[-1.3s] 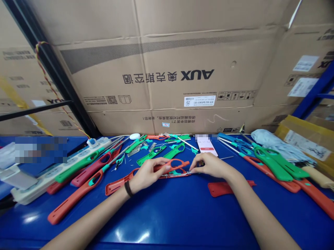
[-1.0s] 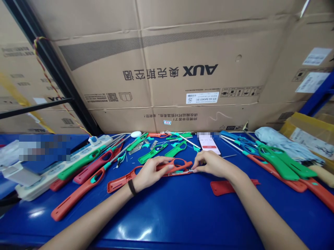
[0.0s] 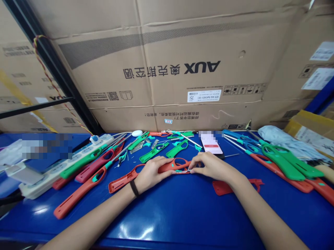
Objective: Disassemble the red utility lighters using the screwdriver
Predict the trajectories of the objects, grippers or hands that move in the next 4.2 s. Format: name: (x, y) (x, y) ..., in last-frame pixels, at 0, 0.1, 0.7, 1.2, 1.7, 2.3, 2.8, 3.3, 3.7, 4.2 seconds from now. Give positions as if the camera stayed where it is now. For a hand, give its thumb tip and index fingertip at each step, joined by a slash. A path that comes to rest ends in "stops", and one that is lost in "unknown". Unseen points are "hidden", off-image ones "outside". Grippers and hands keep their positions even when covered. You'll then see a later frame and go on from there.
red lighter casing half: (172, 165) (172, 166) (172, 165) (169, 164) (169, 168) (168, 168) (168, 169) (169, 169) (169, 170) (169, 173)
left hand: (175, 172)/(175, 160) (175, 172)/(175, 160) (175, 172)/(175, 160) (172, 171)/(174, 159) (167, 180)/(171, 164) (162, 177)/(166, 165) (162, 177)/(166, 165) (162, 176)/(165, 168) (163, 174)/(166, 167) (165, 182)/(163, 176)
right hand: (192, 171)/(189, 171) (192, 171)/(189, 171) (193, 172)/(188, 174) (190, 165)/(184, 158) (189, 171)/(185, 170) (190, 173)/(185, 170) (189, 173)/(184, 171) (188, 171)/(185, 172) (189, 176)/(187, 172) (185, 177)/(185, 172)

